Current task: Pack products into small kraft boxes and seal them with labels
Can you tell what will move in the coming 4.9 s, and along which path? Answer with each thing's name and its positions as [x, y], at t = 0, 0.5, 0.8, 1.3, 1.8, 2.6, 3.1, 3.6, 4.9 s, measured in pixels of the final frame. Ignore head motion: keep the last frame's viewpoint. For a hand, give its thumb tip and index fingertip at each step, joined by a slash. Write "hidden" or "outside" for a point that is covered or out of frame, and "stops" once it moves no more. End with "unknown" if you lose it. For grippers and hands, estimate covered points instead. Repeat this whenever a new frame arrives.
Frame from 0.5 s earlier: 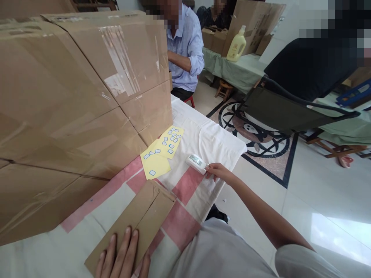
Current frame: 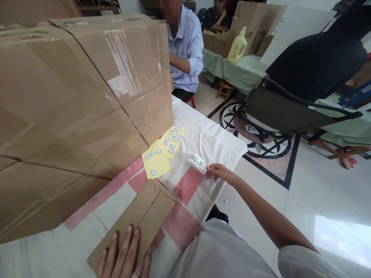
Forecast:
small kraft box: hidden [135, 225] [136, 229] [126, 244] [126, 245] [138, 224] [140, 222] [139, 221] [139, 226]
piece of clear tape: hidden [207, 168] [202, 198] [163, 266] [142, 265] [117, 263] [116, 263] [117, 259] [108, 252]
right hand: [206, 168]/[213, 173] [204, 170]/[211, 172] [199, 194]/[204, 196] [168, 273]/[172, 268] [157, 236]/[146, 218] [135, 241]/[118, 229] [135, 241]/[119, 230] [135, 240]/[119, 231] [167, 148]/[169, 149]

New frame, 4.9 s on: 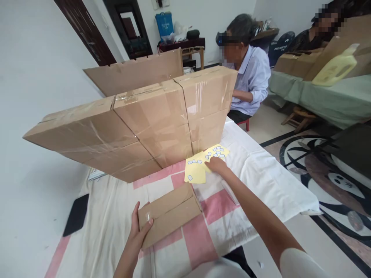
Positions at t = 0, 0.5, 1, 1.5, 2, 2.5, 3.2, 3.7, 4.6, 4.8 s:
small kraft box: [169, 214] [168, 214] [166, 213] [164, 213] [165, 213] [166, 211] [165, 222] [164, 223] [162, 219] [162, 219]
blue-bordered white label: [199, 161] [199, 161] [199, 161] [199, 161] hidden hidden [200, 201] [196, 204] [194, 206] [194, 205]

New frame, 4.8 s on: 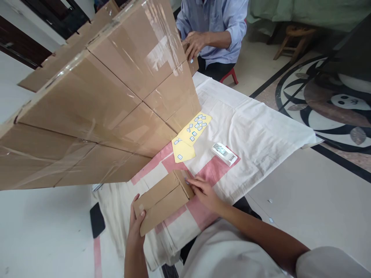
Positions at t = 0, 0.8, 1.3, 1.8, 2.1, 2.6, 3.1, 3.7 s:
small kraft box: [164, 201] [165, 202] [172, 183] [226, 213] [336, 213] [225, 91] [209, 85] [209, 85]
piece of clear tape: [141, 208] [141, 209] [165, 209] [198, 209] [313, 178] hidden hidden hidden
blue-bordered white label: [187, 181] [187, 183] hidden hidden hidden hidden [208, 91] [208, 91]
flat white printed product pack: [95, 183] [95, 183] [95, 183] [95, 183] [95, 183] [95, 183] [95, 183] [87, 180]
right hand: [193, 184]/[184, 180] [195, 189]/[185, 187] [169, 195]/[165, 170] [268, 225]/[258, 204] outside [245, 87]/[250, 82] [186, 150]/[191, 153] [69, 187]/[70, 168]

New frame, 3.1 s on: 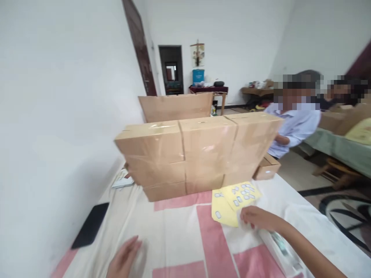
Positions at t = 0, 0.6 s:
flat white printed product pack: [122, 180] [115, 176]
right hand: [241, 215]/[245, 222] [118, 176]/[131, 160]

